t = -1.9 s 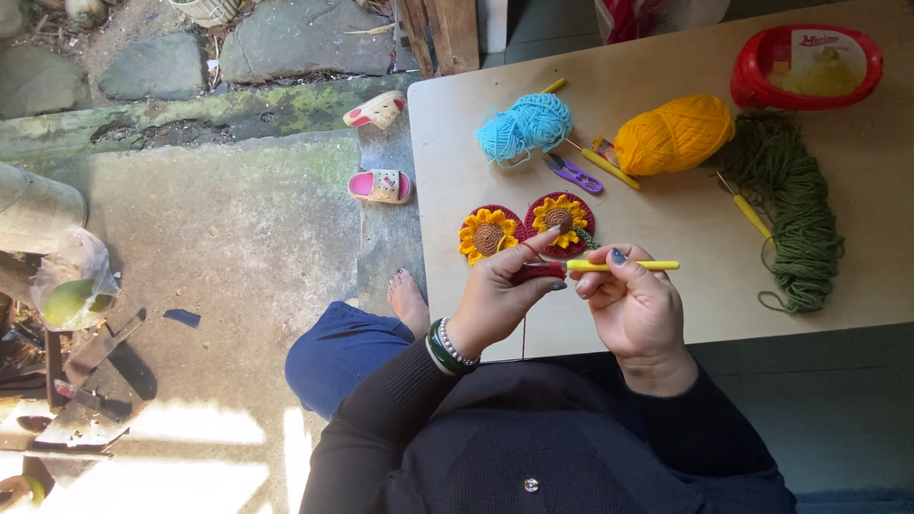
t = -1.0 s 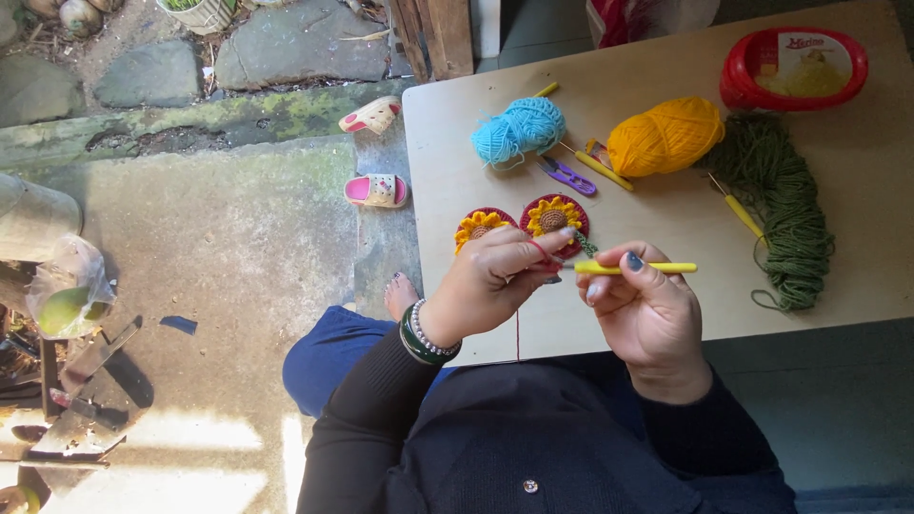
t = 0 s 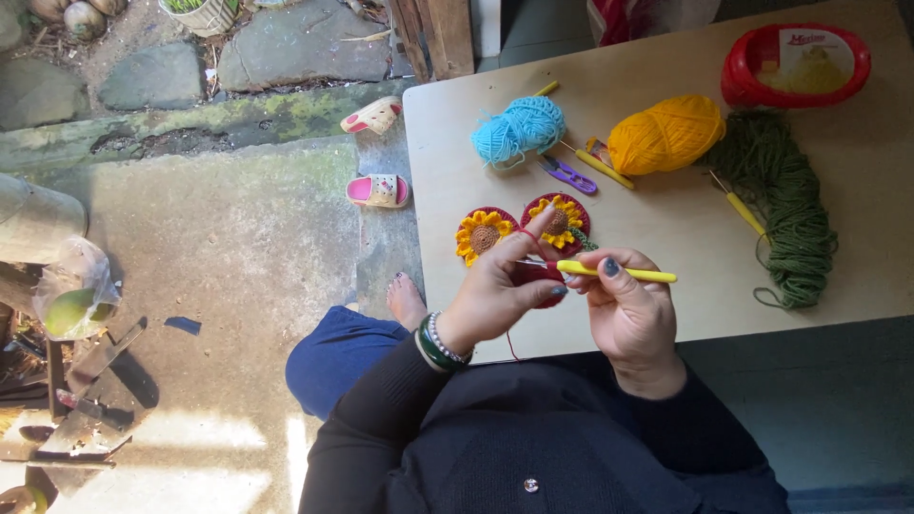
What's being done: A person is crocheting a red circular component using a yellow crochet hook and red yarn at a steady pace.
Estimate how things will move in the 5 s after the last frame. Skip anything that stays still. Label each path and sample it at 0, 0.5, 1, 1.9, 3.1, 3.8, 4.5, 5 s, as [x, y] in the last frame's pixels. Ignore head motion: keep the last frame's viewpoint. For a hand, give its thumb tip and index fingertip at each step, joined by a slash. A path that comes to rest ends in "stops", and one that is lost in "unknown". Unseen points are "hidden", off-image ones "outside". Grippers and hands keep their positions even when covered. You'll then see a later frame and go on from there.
yellow crochet hook: [597, 270] [603, 273] [596, 276] [644, 315] [621, 278] [600, 276] [638, 311] [660, 325]
red crocheted circle with yarn: [540, 283] [542, 279] [548, 268] [544, 305] [547, 287] [546, 277] [540, 308] [528, 308]
left hand: [566, 290]/[553, 208] [562, 277]/[560, 229] [553, 257]/[523, 206] [556, 297]/[562, 276] [558, 281]/[554, 229] [558, 273]/[526, 201] [556, 321]/[555, 228] [542, 311]/[568, 251]
right hand: [609, 262]/[591, 255] [615, 265]/[597, 256] [606, 280]/[596, 259] [638, 331]/[628, 321] [633, 275]/[614, 264] [608, 278]/[596, 256] [635, 330]/[629, 325] [664, 342]/[643, 335]

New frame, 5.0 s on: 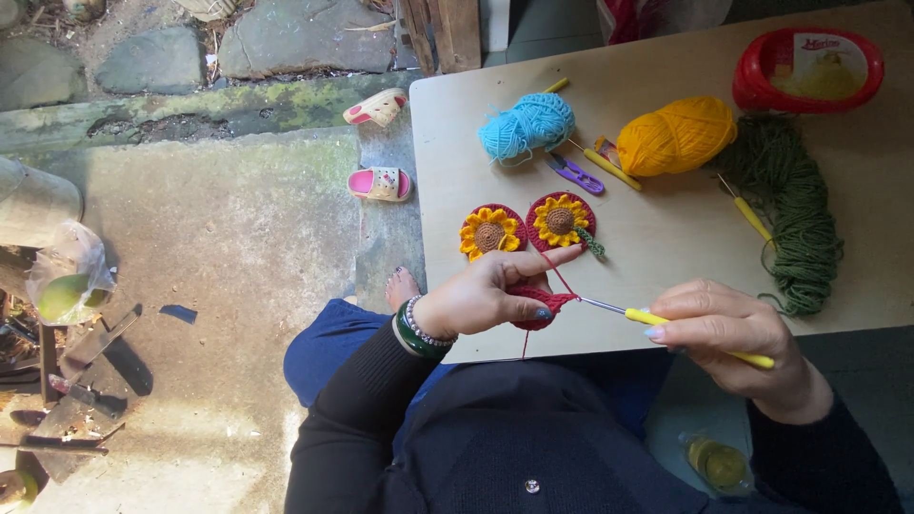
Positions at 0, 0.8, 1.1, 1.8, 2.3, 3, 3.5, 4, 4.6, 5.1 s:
yellow crochet hook: [671, 328] [631, 284] [620, 295] [651, 295] [667, 299] [610, 291] [606, 293] [628, 285] [612, 305] [617, 284]
red crocheted circle with yarn: [536, 307] [561, 287] [562, 289] [564, 307] [562, 308] [559, 300] [556, 280] [564, 284] [559, 286] [564, 306]
left hand: [550, 311]/[578, 250] [564, 292]/[561, 215] [561, 295]/[560, 212] [563, 312]/[567, 237] [559, 309]/[576, 254] [561, 299]/[533, 209] [553, 286]/[505, 200] [568, 287]/[514, 198] [572, 296]/[531, 199] [567, 312]/[564, 225]
right hand: [674, 345]/[653, 338] [645, 285]/[631, 274] [625, 297]/[613, 285] [666, 295]/[646, 295] [684, 300]/[655, 295] [624, 296]/[612, 282] [617, 297]/[607, 278] [638, 289]/[632, 267] [608, 306]/[600, 289] [641, 280]/[622, 282]

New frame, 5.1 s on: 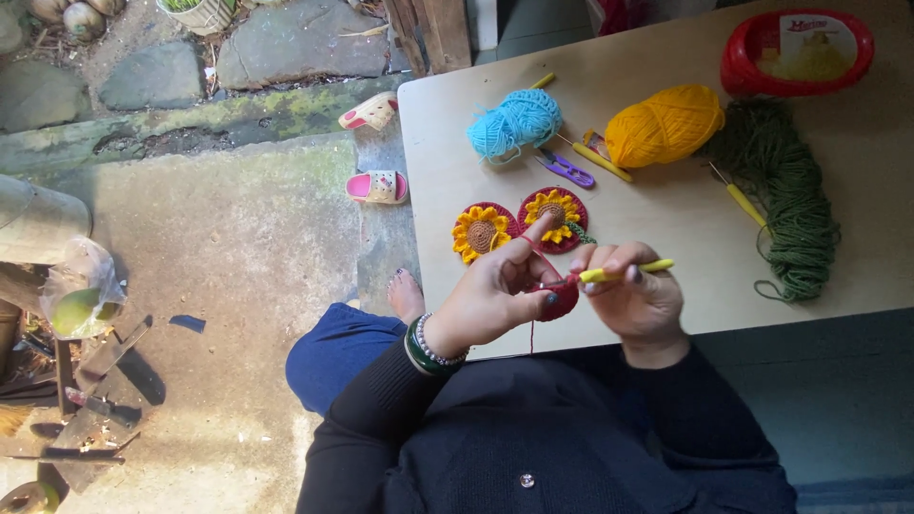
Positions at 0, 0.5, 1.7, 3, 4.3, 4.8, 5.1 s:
yellow crochet hook: [607, 274] [636, 280] [566, 317] [599, 283] [587, 278] [617, 309] [630, 316]
red crocheted circle with yarn: [554, 298] [547, 297] [527, 289] [538, 292] [533, 269] [530, 303] [525, 306]
left hand: [557, 304]/[550, 218] [549, 304]/[553, 217] [532, 292]/[542, 218] [559, 306]/[557, 243] [544, 264]/[512, 204] [554, 309]/[545, 232] [542, 307]/[555, 263]
right hand: [631, 270]/[612, 272] [650, 281]/[622, 283] [562, 327]/[543, 322] [616, 280]/[594, 271] [597, 281]/[584, 263] [615, 327]/[604, 320] [632, 334]/[613, 323]

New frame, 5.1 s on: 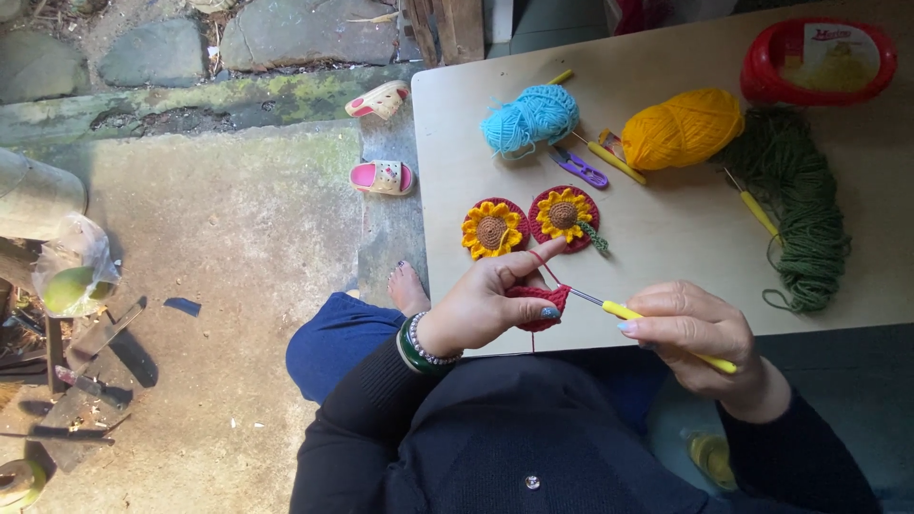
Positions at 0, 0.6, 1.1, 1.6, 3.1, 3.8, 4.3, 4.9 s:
yellow crochet hook: [646, 323] [629, 301] [628, 286] [616, 300] [609, 275] [654, 305] [665, 311] [619, 268]
red crocheted circle with yarn: [537, 307] [550, 308] [543, 295] [556, 300] [550, 272] [547, 304] [542, 309] [559, 273]
left hand: [554, 309]/[569, 265] [574, 323]/[569, 226] [568, 298]/[571, 235] [580, 308]/[576, 222] [561, 269]/[531, 199] [562, 304]/[559, 237] [558, 310]/[561, 305] [560, 284]/[545, 202]
right hand: [646, 340]/[628, 329] [644, 302]/[622, 294] [647, 281]/[625, 275] [633, 297]/[613, 293] [614, 275]/[601, 256] [656, 321]/[642, 314] [677, 330]/[648, 323] [634, 272]/[621, 257]

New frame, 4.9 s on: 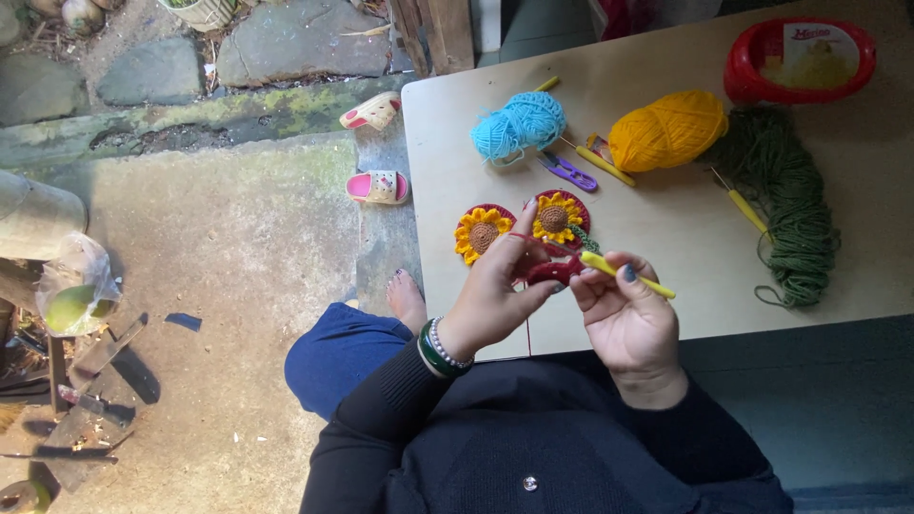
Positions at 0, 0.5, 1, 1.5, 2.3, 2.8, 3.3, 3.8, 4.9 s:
yellow crochet hook: [611, 267] [617, 279] [617, 291] [631, 284] [637, 315] [573, 315] [595, 330] [627, 280] [621, 285]
red crocheted circle with yarn: [551, 274] [551, 279] [559, 288] [547, 306] [550, 297] [544, 292] [536, 285] [557, 288] [545, 295]
left hand: [553, 285]/[534, 204] [551, 282]/[532, 210] [561, 292]/[563, 234] [547, 308]/[558, 241] [551, 304]/[563, 244] [546, 298]/[541, 227] [530, 280]/[554, 236] [563, 297]/[571, 248] [569, 301]/[568, 246]
right hand: [626, 271]/[613, 256] [628, 284]/[617, 267] [615, 295]/[602, 277] [650, 280]/[628, 282] [624, 318]/[609, 313] [560, 330]/[552, 317] [598, 353]/[585, 341] [647, 275]/[624, 269] [641, 278]/[619, 275]

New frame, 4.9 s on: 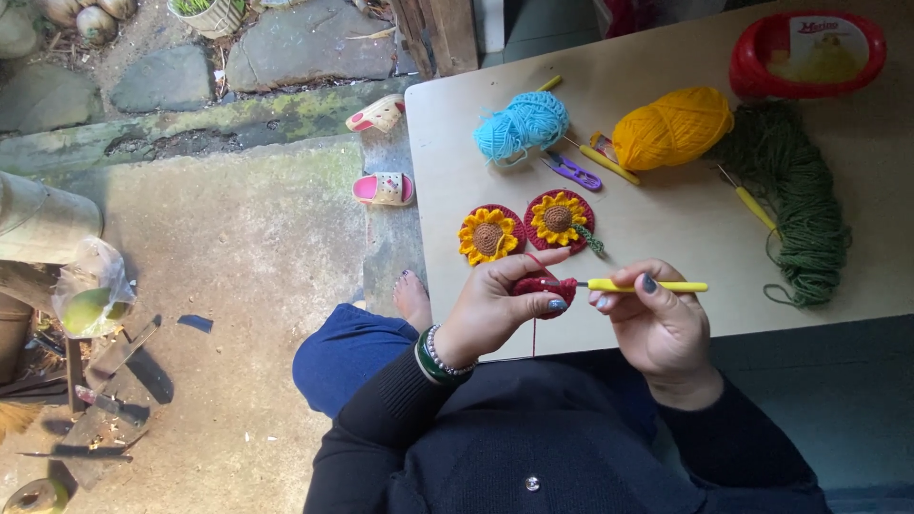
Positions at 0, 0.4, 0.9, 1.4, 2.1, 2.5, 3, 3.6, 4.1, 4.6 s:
yellow crochet hook: [623, 286] [659, 299] [648, 314] [629, 330] [649, 302] [656, 288] [635, 280] [622, 292] [616, 306] [611, 297]
red crocheted circle with yarn: [546, 296] [545, 294] [543, 294] [540, 286] [549, 294] [551, 303] [557, 317] [548, 291] [562, 303] [559, 297]
left hand: [569, 302]/[568, 247] [563, 301]/[564, 254] [559, 289]/[561, 277] [550, 279]/[550, 278] [551, 287]/[550, 285] [552, 292]/[556, 288] [558, 300]/[564, 301] [559, 292]/[546, 230] [575, 309]/[541, 217] [567, 300]/[515, 215]
right hand: [643, 278]/[620, 275] [673, 295]/[648, 294] [640, 324]/[621, 309] [620, 337]/[605, 323] [652, 308]/[630, 291] [664, 281]/[640, 280] [650, 262]/[624, 271] [634, 300]/[623, 280] [619, 315]/[613, 296] [617, 300]/[605, 284]

